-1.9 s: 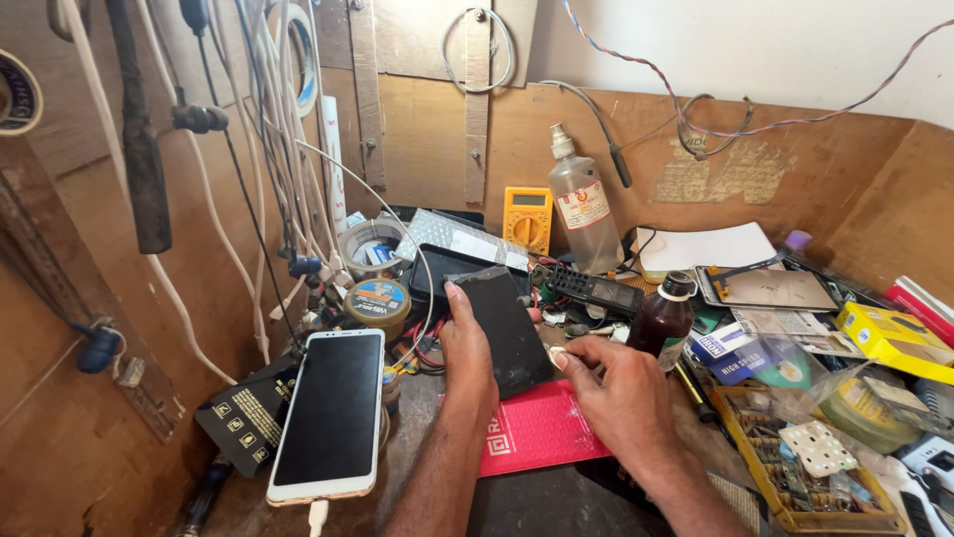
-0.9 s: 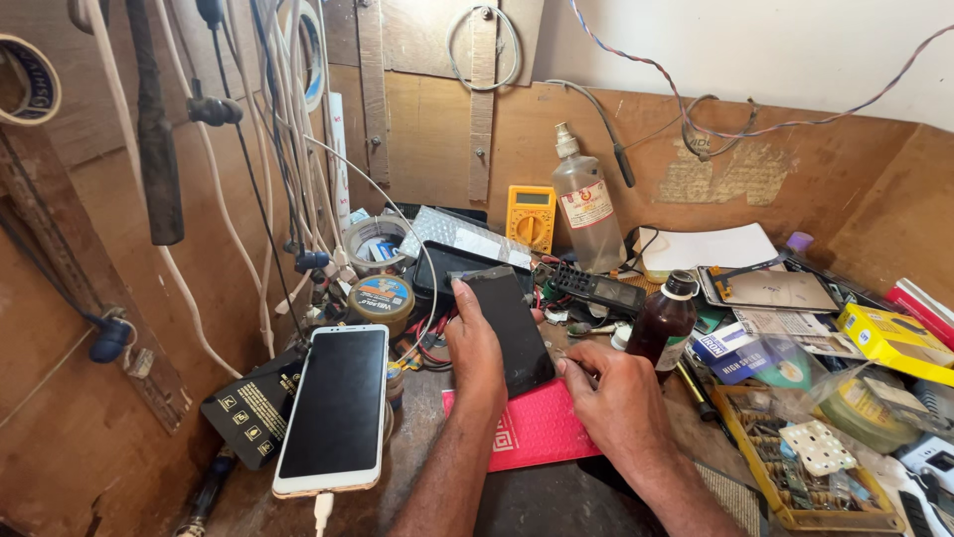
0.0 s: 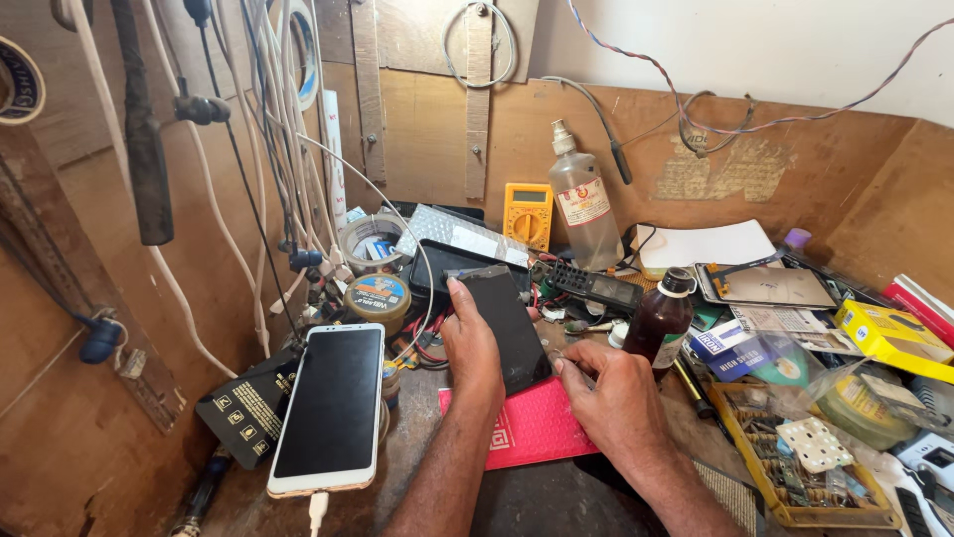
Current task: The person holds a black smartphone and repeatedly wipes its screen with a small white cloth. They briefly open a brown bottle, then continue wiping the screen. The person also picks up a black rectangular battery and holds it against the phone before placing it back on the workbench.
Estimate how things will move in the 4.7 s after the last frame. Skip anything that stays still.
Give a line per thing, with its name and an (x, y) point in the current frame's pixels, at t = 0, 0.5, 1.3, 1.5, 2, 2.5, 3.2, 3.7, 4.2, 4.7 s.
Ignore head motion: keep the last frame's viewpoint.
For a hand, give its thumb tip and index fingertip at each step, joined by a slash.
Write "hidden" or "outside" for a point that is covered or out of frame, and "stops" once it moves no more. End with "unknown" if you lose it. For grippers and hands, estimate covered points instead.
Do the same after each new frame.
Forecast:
left hand: (452, 279)/(513, 295) (462, 279)/(525, 294) (470, 282)/(515, 310) (468, 282)/(513, 317) (468, 283)/(510, 323) (466, 285)/(514, 309) (458, 282)/(520, 299) (455, 284)/(520, 296) (450, 282)/(519, 294) (441, 282)/(504, 287)
right hand: (561, 365)/(561, 363) (563, 356)/(566, 356) (556, 328)/(561, 330) (555, 325)/(560, 327) (553, 319)/(558, 321) (552, 334)/(556, 334) (561, 363)/(564, 365) (567, 358)/(571, 359) stops

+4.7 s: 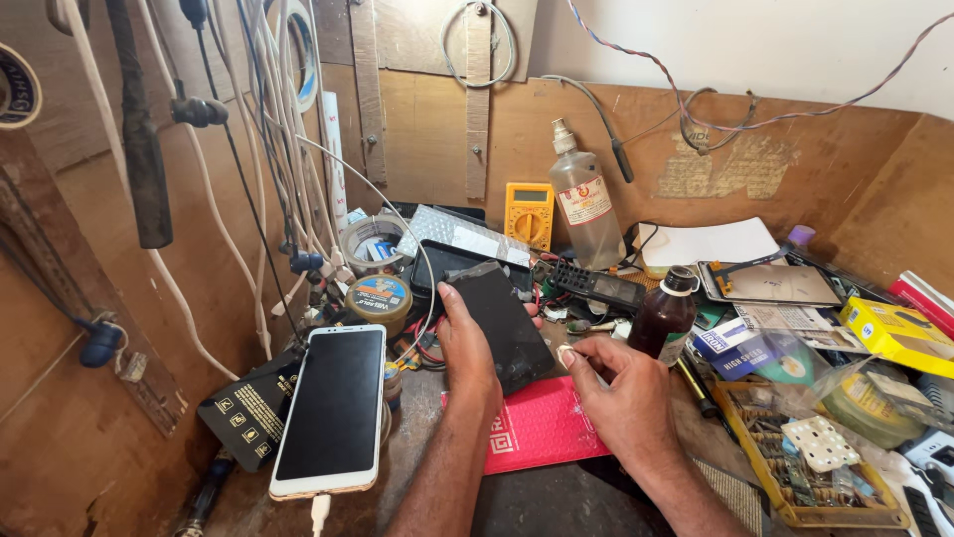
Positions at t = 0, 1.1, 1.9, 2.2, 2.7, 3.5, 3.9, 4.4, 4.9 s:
small blade cutter with white and yellow label: hidden hidden (587, 339) (590, 345) (576, 346) (576, 361) (581, 374) stops
left hand: (442, 282)/(505, 287) (446, 282)/(512, 292) (440, 286)/(500, 283) (442, 283)/(505, 286) (457, 278)/(520, 298) stops
right hand: (568, 357)/(569, 357) (560, 363)/(563, 361) (572, 340)/(585, 317) (568, 331)/(574, 318) (555, 336)/(554, 320) (557, 356)/(557, 341) (559, 369)/(561, 353) (560, 367)/(562, 352) (561, 359)/(560, 343)

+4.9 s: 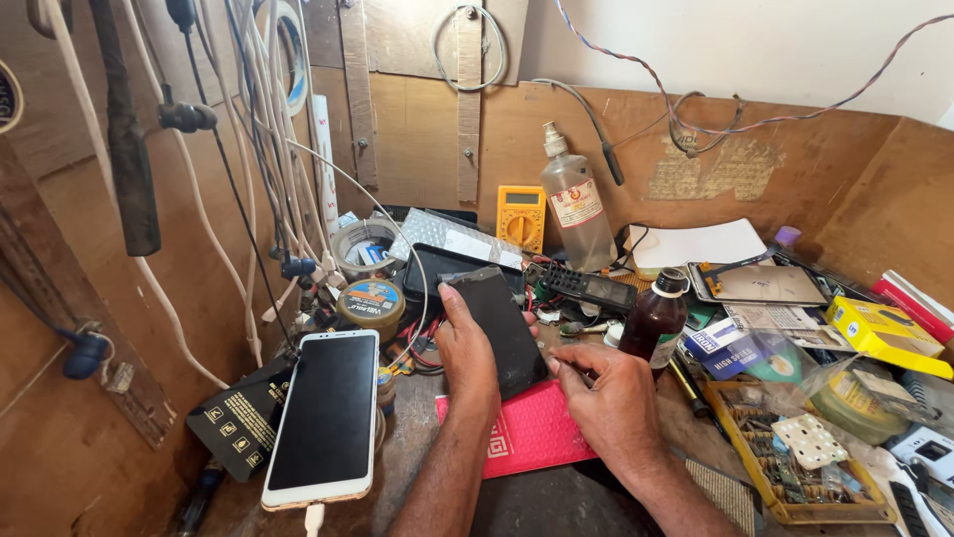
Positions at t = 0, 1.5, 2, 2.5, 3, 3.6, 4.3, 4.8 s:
black smartphone: (499, 334) (513, 340) stops
small blade cutter with white and yellow label: (577, 371) (563, 327) (561, 321) (567, 323) (563, 335) (563, 348) (568, 359) (569, 351)
left hand: (443, 285)/(511, 302) (454, 289)/(500, 318) (455, 288)/(501, 320) (456, 288)/(501, 319) (461, 287)/(499, 327) (456, 290)/(497, 320) (455, 288)/(514, 307) (460, 290)/(502, 330)
right hand: (555, 363)/(554, 347) (542, 318)/(543, 310) (541, 317)/(540, 312) (543, 320)/(543, 314) (540, 328)/(543, 316) (543, 343)/(537, 328) (548, 352)/(547, 341) (546, 343)/(543, 328)

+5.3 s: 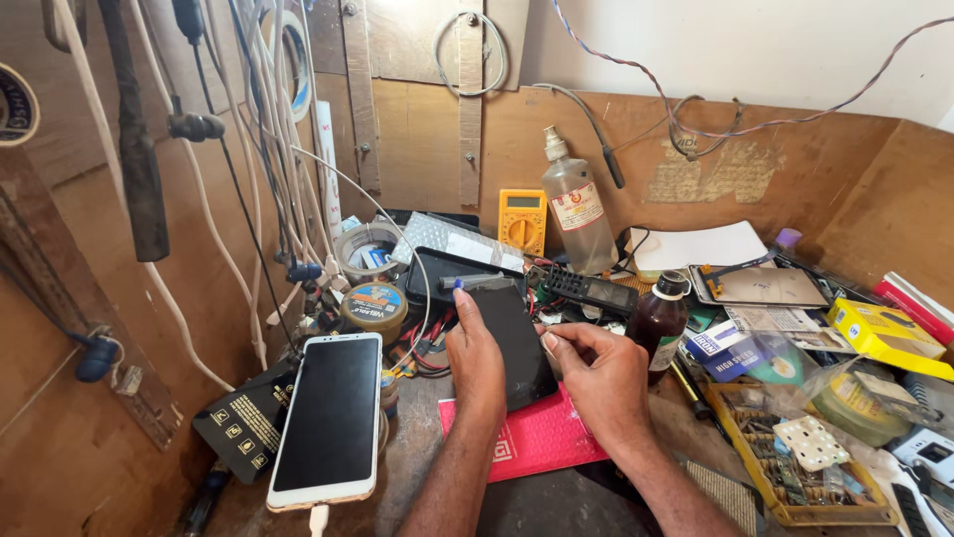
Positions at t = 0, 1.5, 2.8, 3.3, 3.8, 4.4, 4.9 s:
brown bottle: (659, 324) (628, 325) (612, 303) stops
black and gold screen protector pack: (608, 480) (608, 480) (608, 480) (664, 470) (719, 421) (590, 273) (598, 284)
small blade cutter with white and yellow label: (572, 348) (604, 391) (704, 334) hidden hidden hidden hidden
left hand: (458, 293)/(508, 323) (444, 292)/(512, 307) (451, 293)/(512, 308) (452, 291)/(512, 307) (447, 290)/(509, 305) (474, 286)/(506, 301) (505, 299)/(507, 303)
right hand: (550, 340)/(548, 328) (595, 334)/(628, 311) (686, 356)/(704, 351) (672, 523)/(694, 447) (747, 445)/(759, 424) (576, 348)/(576, 340) (554, 337)/(545, 337)

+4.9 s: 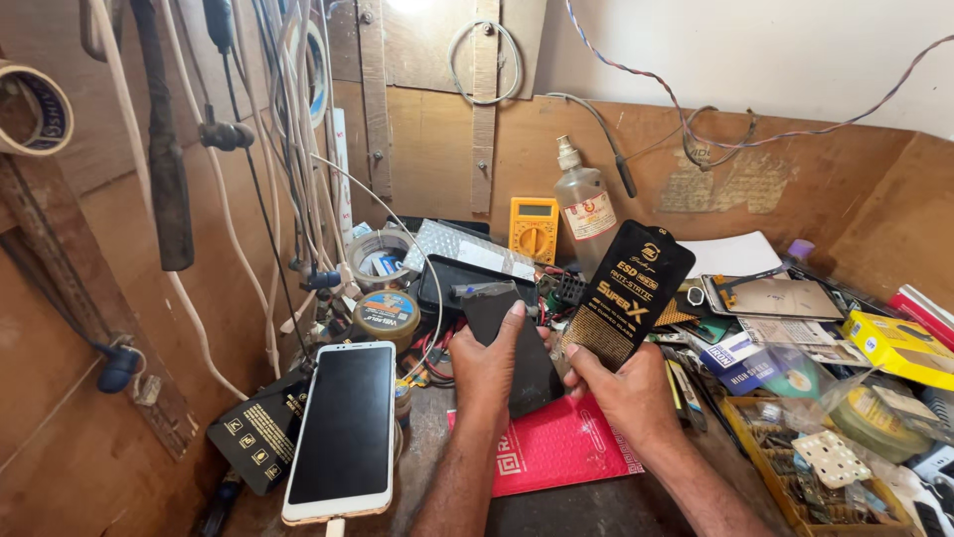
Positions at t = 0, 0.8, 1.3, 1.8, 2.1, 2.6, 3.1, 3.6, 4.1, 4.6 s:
black and gold screen protector pack: (626, 297) (617, 302) (618, 303) (610, 300) (604, 295) (599, 291) (600, 290) (592, 286) (585, 278) (580, 271)
right hand: (571, 348)/(560, 346) (563, 352)/(553, 343) (565, 352)/(559, 350) (557, 356)/(552, 345) (555, 352)/(550, 343) (553, 347)/(549, 344) (552, 346)/(549, 344) (550, 343)/(554, 352) (549, 339)/(554, 347) (547, 332)/(554, 340)

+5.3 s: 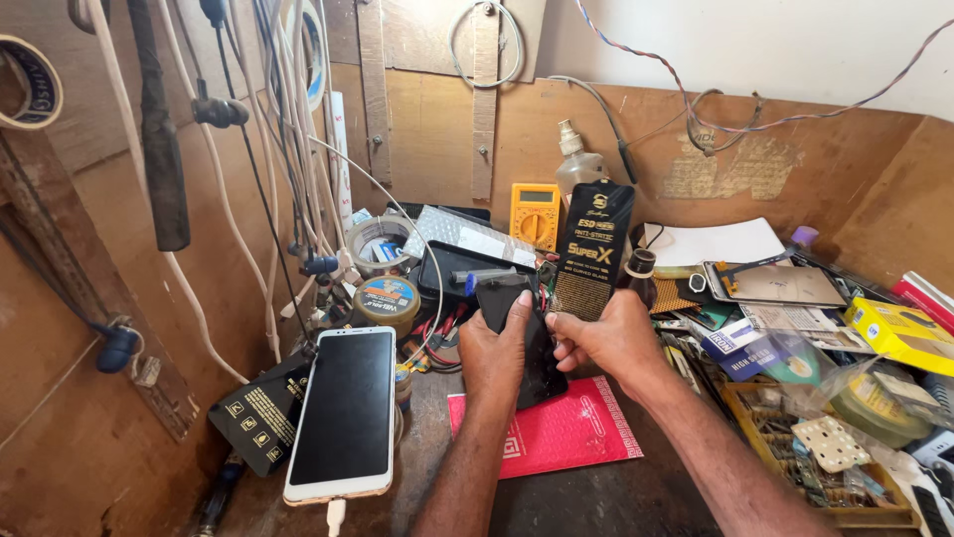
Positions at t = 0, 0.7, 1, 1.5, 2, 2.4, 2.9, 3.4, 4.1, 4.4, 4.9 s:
black smartphone: (525, 345) (525, 344) (524, 344) (525, 344) (525, 347) (524, 346) (524, 346) (523, 346) (490, 324) (484, 323) (490, 327)
black and gold screen protector pack: (590, 254) (594, 256) (596, 267) (598, 279) (599, 294) (598, 301) (598, 307) (597, 310) (592, 285) (589, 280) (577, 287)
left hand: (526, 294)/(528, 306) (526, 297)/(527, 304) (525, 299)/(525, 300) (526, 299)/(527, 305) (525, 300)/(527, 304) (525, 300)/(526, 304) (526, 300)/(526, 306) (525, 300)/(527, 304) (485, 277)/(501, 287) (496, 282)/(501, 291) (502, 287)/(508, 297)
right hand: (552, 318)/(555, 324) (554, 322)/(556, 330) (557, 332)/(561, 344) (559, 343)/(563, 351) (565, 358)/(572, 364) (567, 366)/(575, 375) (570, 374)/(578, 376) (571, 380)/(579, 380) (552, 350)/(556, 357) (543, 345)/(538, 336) (544, 353)/(535, 337)

